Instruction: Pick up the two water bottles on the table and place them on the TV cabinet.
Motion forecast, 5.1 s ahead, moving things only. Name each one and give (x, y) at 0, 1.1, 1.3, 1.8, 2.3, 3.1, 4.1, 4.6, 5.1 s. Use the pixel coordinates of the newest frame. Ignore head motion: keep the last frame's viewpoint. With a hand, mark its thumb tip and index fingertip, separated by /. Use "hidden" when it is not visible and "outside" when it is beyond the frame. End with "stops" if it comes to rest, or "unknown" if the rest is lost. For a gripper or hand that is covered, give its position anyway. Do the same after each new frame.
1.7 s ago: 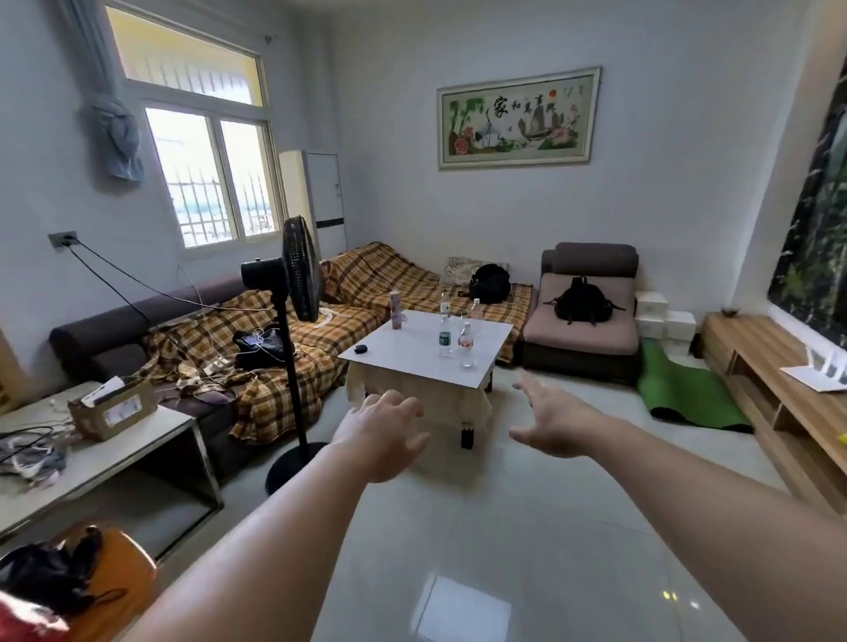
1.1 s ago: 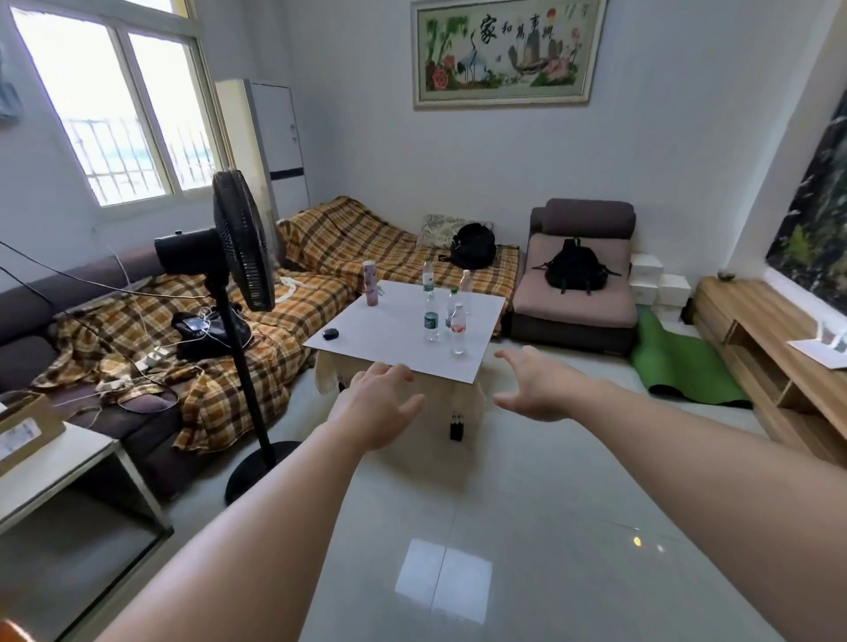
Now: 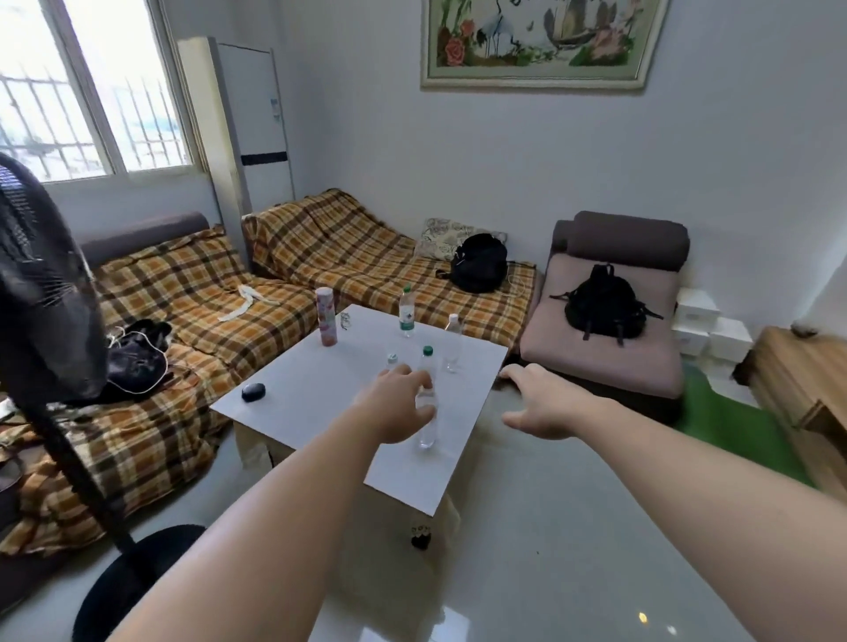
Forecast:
clear unlabeled bottle with white cap: (453, 344) (453, 344) (453, 344) (453, 344) (453, 344) (435, 336) (430, 319) (498, 302) (673, 342)
green-capped water bottle: (406, 311) (406, 311) (406, 311) (406, 311) (406, 311) (411, 318) (459, 298) (552, 298) (730, 353)
left hand: (437, 405)/(432, 386) (478, 301)/(470, 298) (474, 297)/(466, 295) (453, 310)/(444, 308) (442, 310)/(446, 311) (432, 311)/(428, 312) (435, 300)/(434, 298) (511, 277)/(509, 276) (684, 316)/(682, 314)
right hand: (500, 415)/(500, 370) (516, 294)/(512, 290) (504, 290)/(499, 287) (465, 292)/(461, 291) (436, 291)/(427, 289) (420, 299)/(414, 301) (463, 280)/(461, 276) (556, 269)/(557, 269) (743, 327)/(747, 327)

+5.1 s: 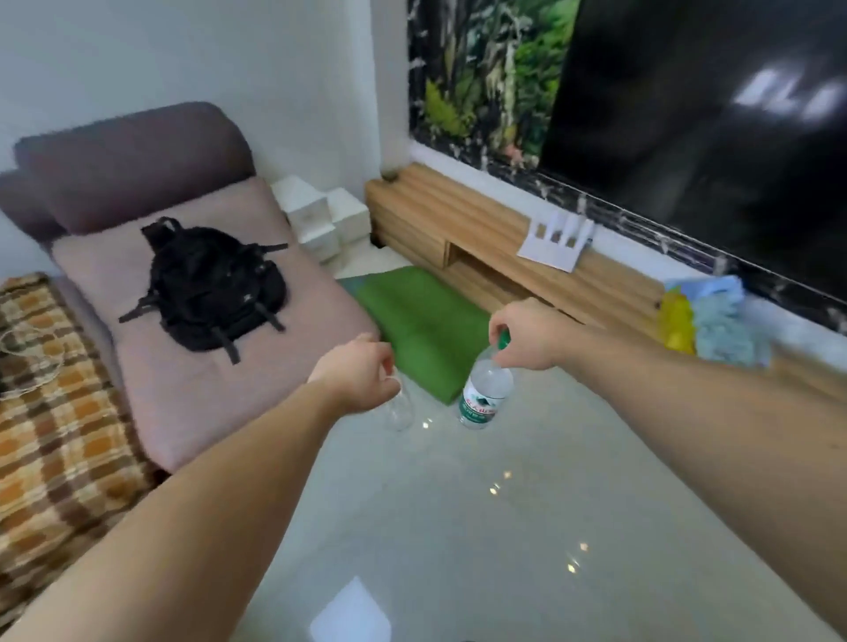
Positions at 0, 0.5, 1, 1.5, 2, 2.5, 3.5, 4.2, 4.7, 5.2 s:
clear unlabeled bottle with white cap: (397, 402) (677, 434) (811, 501) outside outside outside outside outside outside outside
green-capped water bottle: (487, 385) outside outside outside outside outside outside outside outside outside
left hand: (396, 379)/(389, 376) (745, 411)/(738, 398) outside outside outside outside outside outside outside outside
right hand: (495, 358)/(493, 347) outside outside outside outside outside outside outside outside outside

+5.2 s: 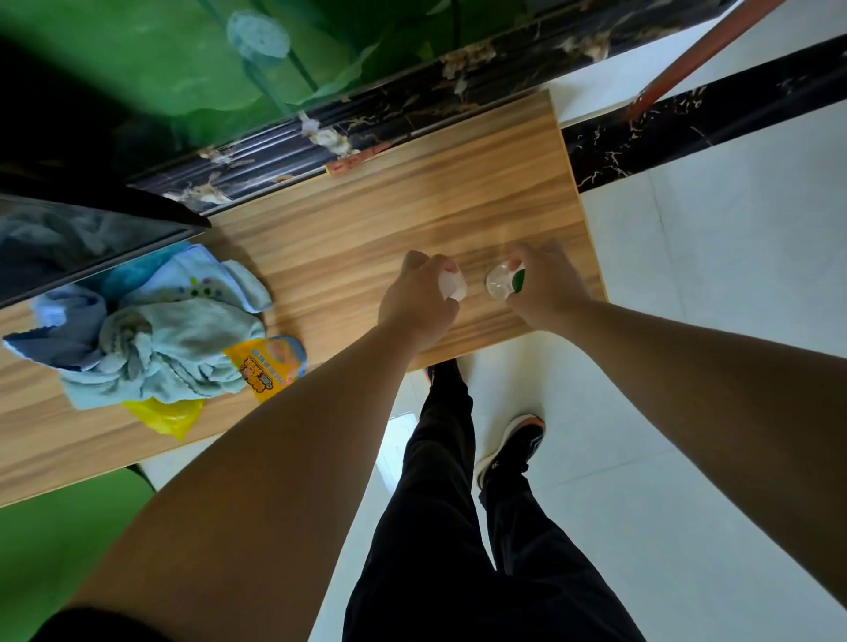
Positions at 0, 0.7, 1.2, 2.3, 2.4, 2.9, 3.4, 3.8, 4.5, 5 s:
left hand: (447, 300)/(455, 271) (465, 295)/(457, 259) outside/(808, 316) outside outside outside outside outside outside outside
right hand: (517, 296)/(511, 268) (577, 326)/(592, 265) outside outside outside outside outside outside outside outside

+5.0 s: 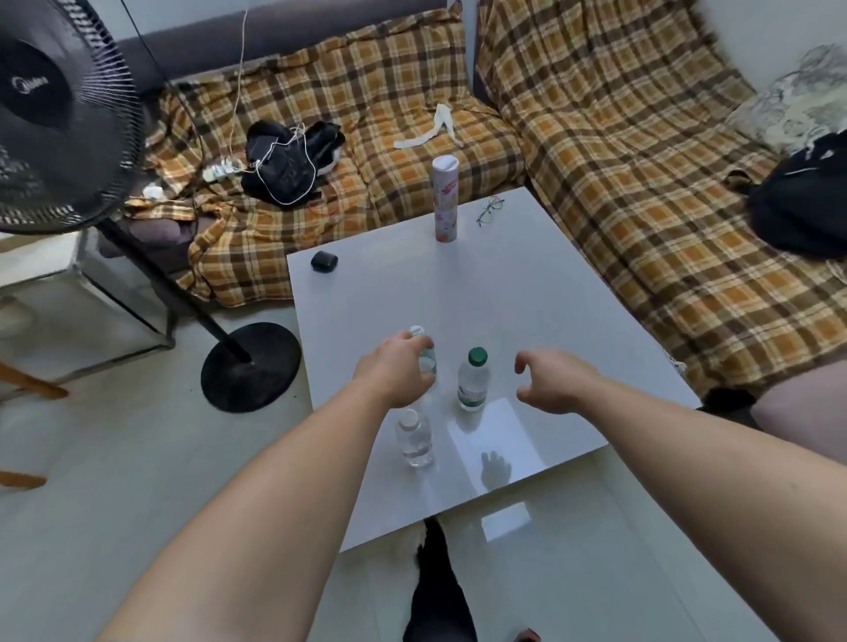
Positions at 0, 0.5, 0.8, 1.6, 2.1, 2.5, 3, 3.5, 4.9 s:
green-label bottle with white and green cap: (423, 352) (423, 352) (430, 362) (446, 387) (649, 494) outside hidden hidden hidden
green-capped water bottle: (474, 380) (474, 380) (467, 380) (510, 398) (798, 596) outside hidden hidden hidden
left hand: (430, 368)/(429, 339) (420, 354)/(427, 330) (419, 356)/(432, 338) (472, 358)/(455, 347) (757, 503)/(724, 463) outside unknown
right hand: (518, 386)/(516, 366) (473, 360)/(475, 340) (469, 363)/(474, 352) (520, 381)/(526, 374) outside unknown

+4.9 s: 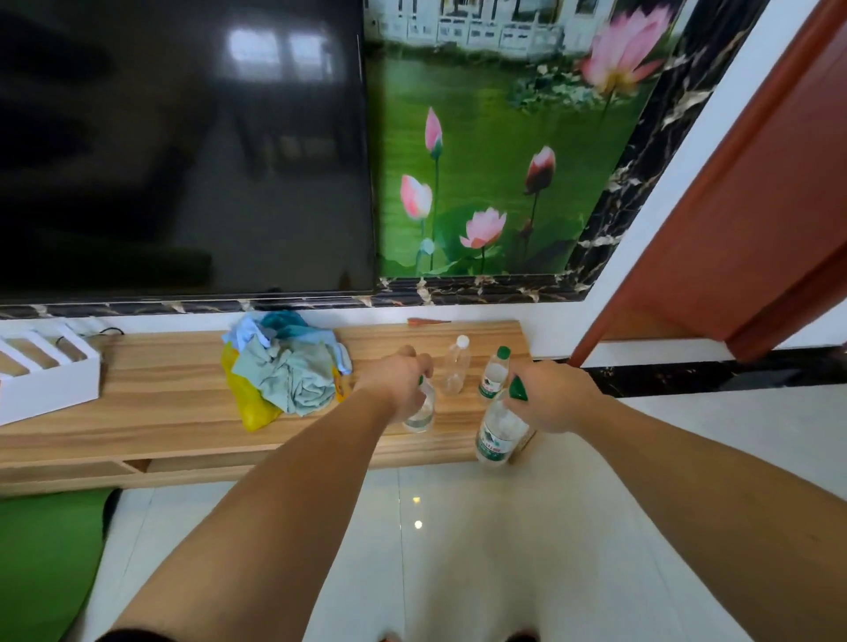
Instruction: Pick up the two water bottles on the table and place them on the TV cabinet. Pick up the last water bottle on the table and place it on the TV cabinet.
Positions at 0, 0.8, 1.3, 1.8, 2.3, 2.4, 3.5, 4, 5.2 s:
green-label bottle with white and green cap: (420, 405) (432, 309) (419, 301) (428, 351) (433, 339) (432, 334) (435, 342) (435, 342) hidden
green-capped water bottle: (504, 425) (474, 293) (494, 283) (476, 319) (476, 333) (474, 330) (474, 334) (474, 334) hidden
left hand: (417, 389)/(426, 371) (432, 290)/(438, 279) (425, 281)/(423, 273) (434, 330)/(428, 323) (437, 323)/(430, 317) (438, 320)/(430, 314) (421, 262)/(416, 252) (425, 372)/(407, 368) unknown
right hand: (504, 393)/(510, 381) (489, 253)/(496, 250) (494, 250)/(500, 245) (482, 291)/(483, 286) (478, 307)/(479, 305) (477, 307)/(477, 303) (443, 244)/(431, 229) (439, 333)/(410, 323) unknown

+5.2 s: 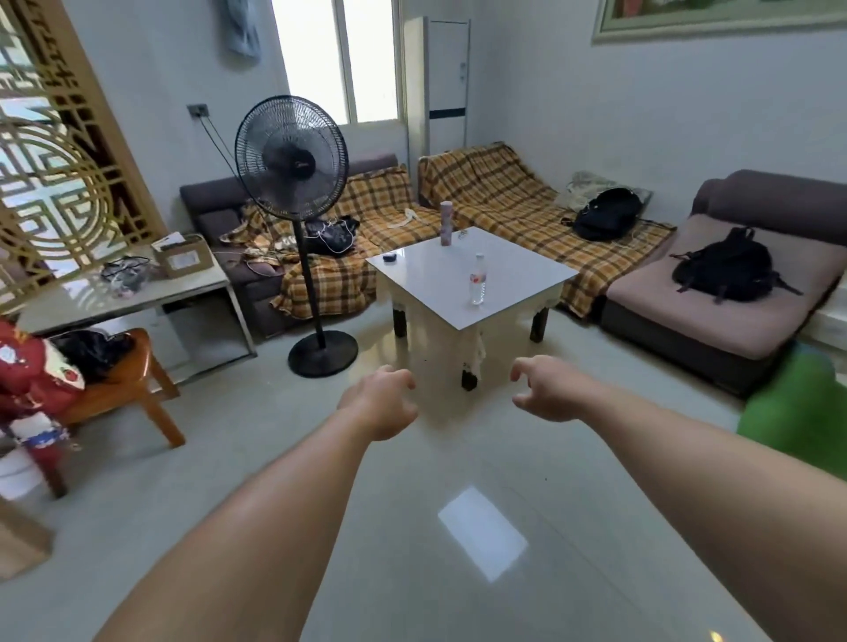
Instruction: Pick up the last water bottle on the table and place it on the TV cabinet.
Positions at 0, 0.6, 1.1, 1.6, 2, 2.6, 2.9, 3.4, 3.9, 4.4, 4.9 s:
red-label bottle with white cap: (478, 281) (478, 281) (478, 281) (478, 281) (478, 281) (478, 281) (478, 281) (474, 281) (496, 243) (564, 257) (527, 312)
left hand: (415, 401)/(416, 383) (467, 337)/(466, 327) (486, 282)/(483, 278) (436, 242)/(436, 241) (434, 228)/(434, 227) (453, 224)/(454, 223) (454, 231)/(456, 231) (443, 236)/(445, 237) (471, 216)/(475, 215) (536, 219)/(546, 219) (545, 259)/(560, 263)
right hand: (511, 393)/(512, 376) (514, 327)/(514, 320) (521, 281)/(521, 278) (470, 244)/(472, 242) (464, 230)/(467, 230) (477, 231)/(482, 233) (477, 244)/(479, 244) (478, 257)/(478, 259) (496, 220)/(501, 220) (562, 225)/(567, 227) (533, 267)/(542, 271)

